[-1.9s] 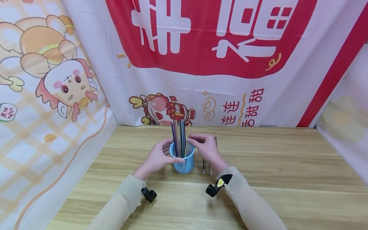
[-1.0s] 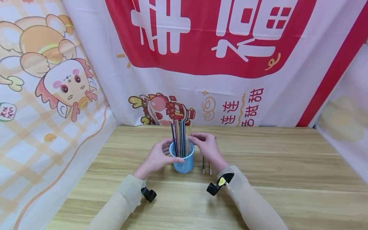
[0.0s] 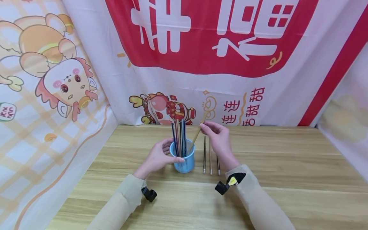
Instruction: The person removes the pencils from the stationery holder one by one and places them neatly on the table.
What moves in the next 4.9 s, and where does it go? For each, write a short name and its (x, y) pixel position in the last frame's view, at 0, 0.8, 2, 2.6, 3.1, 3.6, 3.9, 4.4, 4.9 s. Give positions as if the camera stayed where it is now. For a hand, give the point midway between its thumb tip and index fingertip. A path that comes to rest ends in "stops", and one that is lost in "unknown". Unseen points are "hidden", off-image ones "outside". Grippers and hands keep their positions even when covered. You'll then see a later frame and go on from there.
yellow pencil: (198, 131) (205, 126) (225, 129) (225, 149) (224, 156) stops
right hand: (199, 123) (208, 118) (225, 119) (223, 136) (221, 143) (220, 145) (220, 144) (218, 131) (205, 126)

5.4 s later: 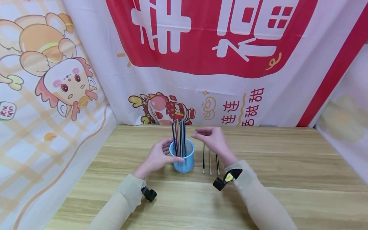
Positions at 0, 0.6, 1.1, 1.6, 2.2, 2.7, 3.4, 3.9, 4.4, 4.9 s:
dark blue pencil: hidden (184, 137) (184, 137) (185, 136) (190, 132) (196, 127) (214, 124) (221, 131) (228, 136) (231, 141)
right hand: (192, 132) (182, 134) (182, 133) (183, 132) (188, 125) (197, 116) (216, 114) (222, 120) (228, 123) (228, 128)

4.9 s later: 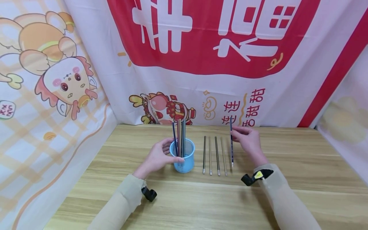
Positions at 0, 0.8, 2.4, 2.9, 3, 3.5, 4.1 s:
dark blue pencil: (232, 142) (231, 156) (229, 153) stops
right hand: (229, 129) (226, 144) (224, 129) (213, 130) (210, 131) (197, 137) (188, 137)

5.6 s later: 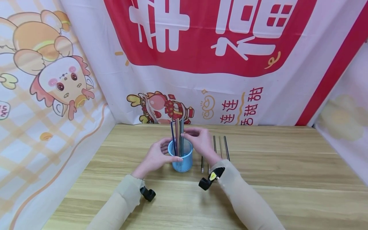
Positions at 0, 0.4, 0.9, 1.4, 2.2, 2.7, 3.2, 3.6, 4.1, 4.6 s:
gray-blue pencil: (182, 136) (182, 135) (186, 135) (190, 132) (200, 124) (212, 119) (218, 123) (226, 126) (230, 132) (235, 141)
right hand: (180, 132) (180, 132) (184, 129) (188, 125) (201, 115) (214, 110) (219, 114) (226, 117) (230, 120) (233, 127)

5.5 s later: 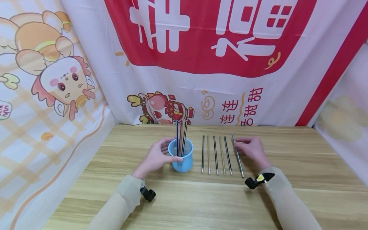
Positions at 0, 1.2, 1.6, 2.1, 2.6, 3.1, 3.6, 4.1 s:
right hand: (233, 142) (230, 144) (231, 141) (233, 126) (212, 122) (191, 129) (185, 130) (182, 132)

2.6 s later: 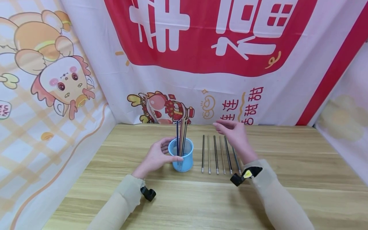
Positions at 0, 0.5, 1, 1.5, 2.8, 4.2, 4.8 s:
black striped pencil: (185, 137) (185, 137) (185, 137) (185, 137) (187, 136) (206, 124) (218, 124)
right hand: (212, 122) (191, 128) (185, 130) (182, 132) (185, 130) (210, 113) (222, 114)

